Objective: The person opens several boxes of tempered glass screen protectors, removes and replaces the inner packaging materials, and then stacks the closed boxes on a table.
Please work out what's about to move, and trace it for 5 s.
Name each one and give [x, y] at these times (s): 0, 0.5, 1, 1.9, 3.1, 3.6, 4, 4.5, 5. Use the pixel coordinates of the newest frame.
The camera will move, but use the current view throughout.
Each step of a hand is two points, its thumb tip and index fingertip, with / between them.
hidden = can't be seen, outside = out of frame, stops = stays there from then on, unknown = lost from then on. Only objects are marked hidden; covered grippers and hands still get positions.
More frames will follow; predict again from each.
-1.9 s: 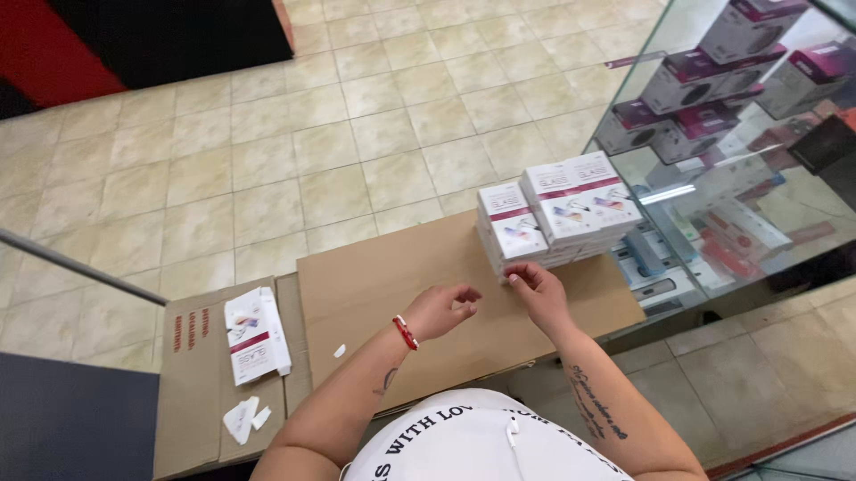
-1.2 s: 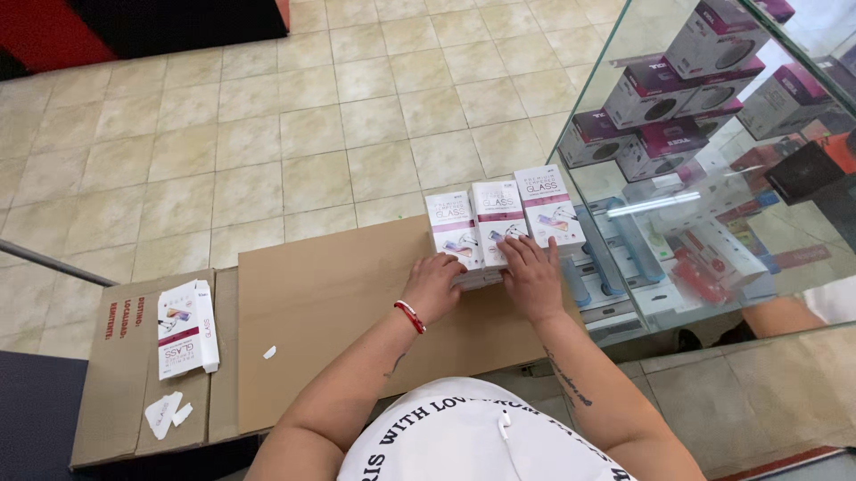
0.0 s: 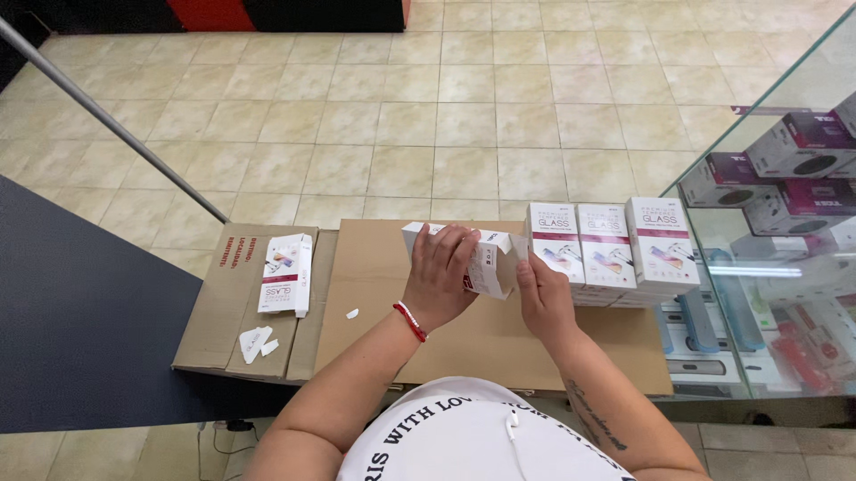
white and magenta tempered glass box: [459, 257] [430, 262] [412, 261] [432, 245] [404, 252] [404, 252] [404, 250] [407, 266] [406, 264]
left hand: [481, 276]/[480, 234] [448, 287]/[435, 231] [433, 288]/[423, 230] [431, 281]/[405, 211] [418, 276]/[427, 253] [419, 279]/[426, 256] [429, 277]/[419, 259] [435, 304]/[429, 223] [438, 295]/[443, 239]
right hand: [526, 269]/[514, 249] [483, 255]/[492, 228] [447, 301]/[445, 258] [461, 294]/[473, 224] [438, 279]/[438, 262] [442, 274]/[442, 262] [418, 293]/[437, 221] [434, 304]/[425, 243] [442, 266]/[450, 247]

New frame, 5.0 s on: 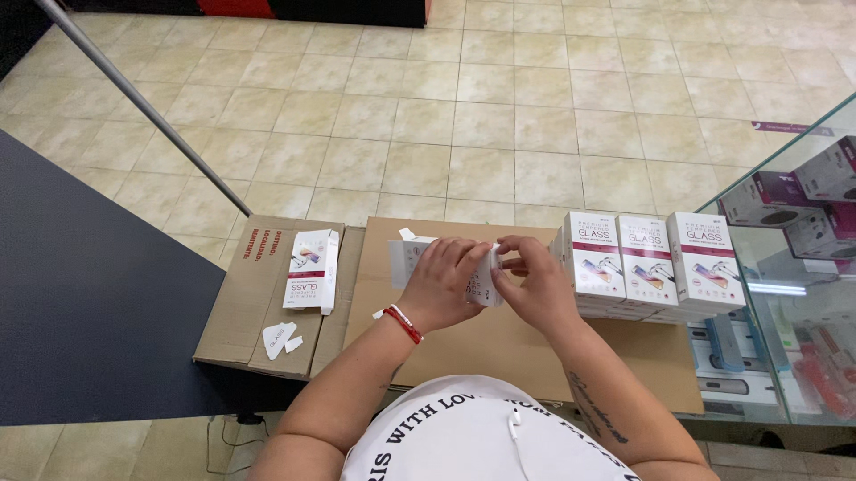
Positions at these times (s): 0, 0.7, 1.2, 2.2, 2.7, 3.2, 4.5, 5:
white and magenta tempered glass box: [452, 269] [457, 267] [450, 271] [448, 270] [451, 272] [476, 261] [423, 246] [363, 263]
left hand: [478, 301]/[491, 244] [483, 300]/[490, 244] [484, 302]/[498, 249] [482, 301]/[487, 242] [481, 303]/[485, 245] [500, 302]/[478, 225] [400, 270]/[399, 266] [350, 307]/[340, 293]
right hand: [490, 273]/[498, 253] [522, 254]/[507, 240] [500, 269]/[504, 247] [510, 258]/[507, 243] [504, 268]/[497, 252] [507, 284]/[502, 285] [437, 237]/[439, 234] [371, 285]/[377, 277]

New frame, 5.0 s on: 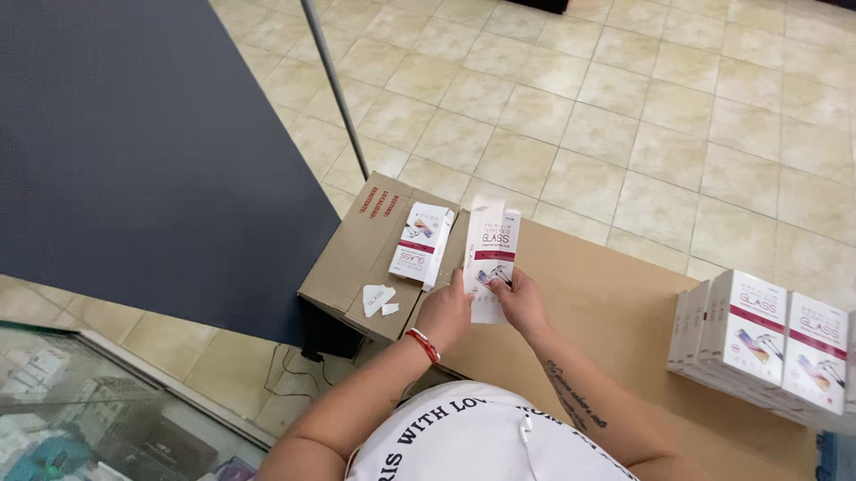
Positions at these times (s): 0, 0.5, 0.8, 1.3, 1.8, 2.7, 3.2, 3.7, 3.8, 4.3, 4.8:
white and magenta tempered glass box: [492, 257] [387, 237] [389, 243] stops
white and magenta tempered glass box: [756, 326] [756, 326] [756, 326] [756, 326] [747, 324] [741, 326] [674, 301] [668, 329] [665, 324] [665, 341] [638, 312]
left hand: [470, 297]/[461, 280] [377, 269]/[380, 248] [395, 279]/[393, 261] [538, 313]/[550, 317] [642, 347]/[654, 354] [682, 303]/[677, 288] [669, 314]/[661, 284] [655, 341]/[674, 319] [643, 335]/[666, 318] [658, 396]/[691, 317] [647, 366]/[676, 289]
right hand: [492, 280]/[496, 273] [447, 316]/[446, 302] [465, 315]/[462, 304] [602, 330]/[604, 317] [720, 372]/[739, 343] [816, 371]/[795, 348] [740, 348]/[765, 316] [685, 347]/[695, 328] [684, 347]/[695, 329] [683, 358]/[686, 345] [685, 336]/[689, 313]

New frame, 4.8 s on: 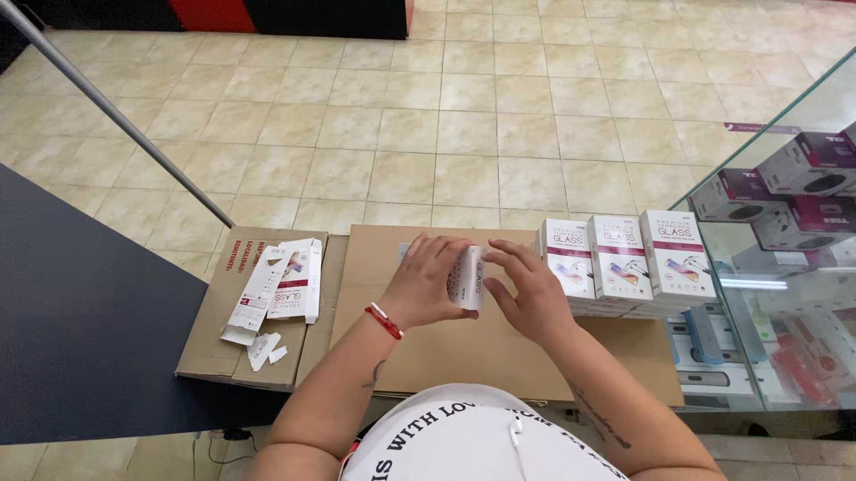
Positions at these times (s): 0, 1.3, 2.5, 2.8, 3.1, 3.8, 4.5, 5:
white and magenta tempered glass box: [451, 274] [434, 274] [454, 285] [454, 282] [461, 275] [417, 261] [298, 274] [275, 269]
left hand: [476, 317]/[474, 244] [484, 298]/[480, 253] [482, 332]/[495, 265] [484, 321]/[476, 251] [480, 311]/[457, 237] [436, 290]/[389, 232] [290, 280]/[292, 281] [264, 314]/[252, 306]
right hand: [489, 280]/[484, 260] [479, 297]/[490, 262] [499, 265]/[495, 255] [481, 294]/[481, 286] [474, 314]/[470, 302] [433, 298]/[467, 237] [311, 309]/[316, 283] [289, 301]/[302, 296]

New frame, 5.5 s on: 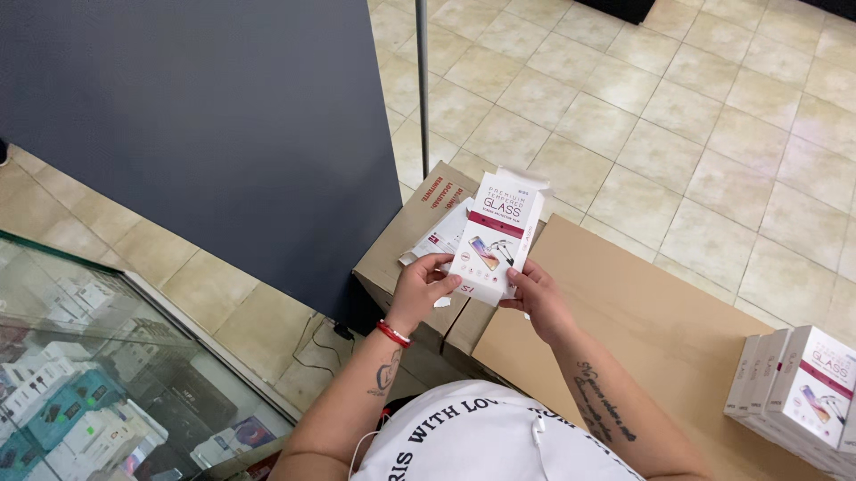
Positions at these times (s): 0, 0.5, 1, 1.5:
white and magenta tempered glass box: [496, 237] [508, 239] [493, 244] [481, 248]
left hand: [462, 280]/[455, 259] [460, 281]/[455, 258] [457, 287]/[447, 267] [459, 285]/[457, 281]
right hand: [507, 266]/[502, 263] [492, 272]/[498, 257] [488, 276]/[481, 268] [485, 280]/[485, 276]

